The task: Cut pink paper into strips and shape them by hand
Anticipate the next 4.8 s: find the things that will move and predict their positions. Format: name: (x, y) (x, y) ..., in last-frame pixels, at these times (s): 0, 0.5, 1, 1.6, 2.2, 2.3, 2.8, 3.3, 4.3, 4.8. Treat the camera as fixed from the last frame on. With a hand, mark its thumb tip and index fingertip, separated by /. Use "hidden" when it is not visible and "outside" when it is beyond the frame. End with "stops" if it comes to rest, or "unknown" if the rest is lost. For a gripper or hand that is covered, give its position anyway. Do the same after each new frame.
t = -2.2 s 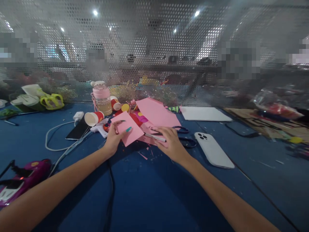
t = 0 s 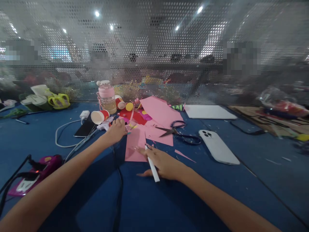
white marker pen: (153, 167) (154, 173) (163, 161) (164, 159) (171, 151) stops
black marker cap: (133, 129) (127, 124) (135, 132) (137, 139) (140, 141) (140, 141) (137, 139) (139, 140) stops
clear plastic ruler: (121, 143) (122, 146) (141, 138) (140, 149) (143, 149) stops
left hand: (126, 132)/(124, 128) (129, 129)/(127, 126) (137, 143)/(139, 142) (143, 158)/(143, 131) (145, 161)/(145, 132) (145, 160)/(144, 130) (143, 160)/(141, 130) (145, 160)/(144, 132) (144, 165)/(145, 133) (144, 164)/(145, 133)
right hand: (141, 177)/(133, 153) (141, 179)/(138, 161) (151, 154)/(153, 156) (153, 153)/(152, 157) (159, 143)/(159, 148) stops

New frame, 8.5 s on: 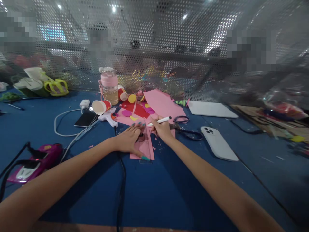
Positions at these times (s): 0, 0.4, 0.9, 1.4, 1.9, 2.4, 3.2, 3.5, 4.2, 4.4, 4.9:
white marker pen: (160, 121) (160, 121) (159, 123) (163, 129) (169, 148) (175, 153) (169, 135) (167, 137) (167, 139) (174, 154) (173, 160)
black marker cap: (141, 135) (142, 134) (141, 134) (141, 134) (141, 134) (141, 134) (143, 132) (144, 135) (146, 138) (150, 150) (146, 139)
right hand: (149, 116)/(156, 123) (148, 118)/(155, 125) (148, 120)/(156, 126) (149, 126)/(158, 133) (152, 142)/(162, 152) (158, 143)/(167, 157) (172, 126)/(162, 135) (168, 128)/(160, 136) (166, 131)/(157, 138) (170, 143)/(162, 141) (170, 152)/(157, 153)

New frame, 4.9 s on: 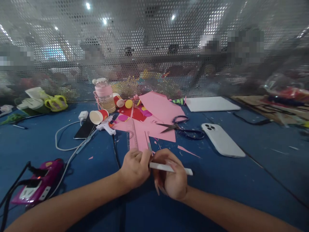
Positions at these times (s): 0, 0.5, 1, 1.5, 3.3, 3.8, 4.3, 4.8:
pink rectangular paper card: (141, 144) (141, 144) (146, 154) (142, 134) (136, 111) (125, 102) (134, 107) (138, 110)
white marker pen: (170, 169) (152, 127) (120, 129) stops
black marker cap: (144, 147) (139, 136) (117, 135) (117, 135) (117, 135) (117, 135) hidden hidden
blue-handled scissors: (177, 128) (177, 128) (177, 127) (178, 126) hidden (183, 113) (180, 132) (178, 134)
left hand: (145, 159)/(152, 162) (139, 135)/(132, 132) (141, 173)/(151, 146) (143, 144)/(147, 146) (125, 117)/(123, 106) (115, 110)/(112, 98) (123, 113)/(119, 102) (126, 116)/(124, 104)
right hand: (168, 159)/(156, 161) (181, 122)/(168, 120) (185, 127)/(184, 122) (185, 129)/(186, 125) unknown

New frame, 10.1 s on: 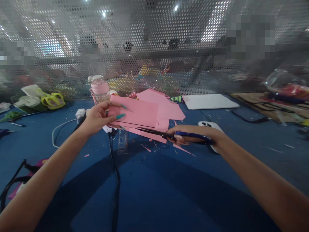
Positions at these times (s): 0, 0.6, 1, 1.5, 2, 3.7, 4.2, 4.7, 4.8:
pink rectangular paper card: (134, 113) (134, 114) (134, 115) (129, 100) (154, 120) (145, 146) (145, 146) (144, 143) (142, 139)
blue-handled scissors: (168, 136) (167, 136) (168, 138) (165, 122) (183, 115) (160, 134) stops
left hand: (121, 117)/(121, 106) (122, 118)/(122, 106) (123, 118)/(122, 106) (120, 112)/(118, 100) (137, 138)/(140, 122) (139, 137)/(140, 117) (139, 137)/(141, 117) (138, 134)/(139, 115) (137, 132)/(136, 112)
right hand: (174, 142)/(176, 143) (170, 143)/(175, 145) (172, 146)/(179, 146) (159, 125)/(166, 129) (162, 117)/(173, 121) (150, 136)/(146, 137) (151, 138)/(148, 138) (152, 137)/(153, 139) (153, 135)/(152, 139)

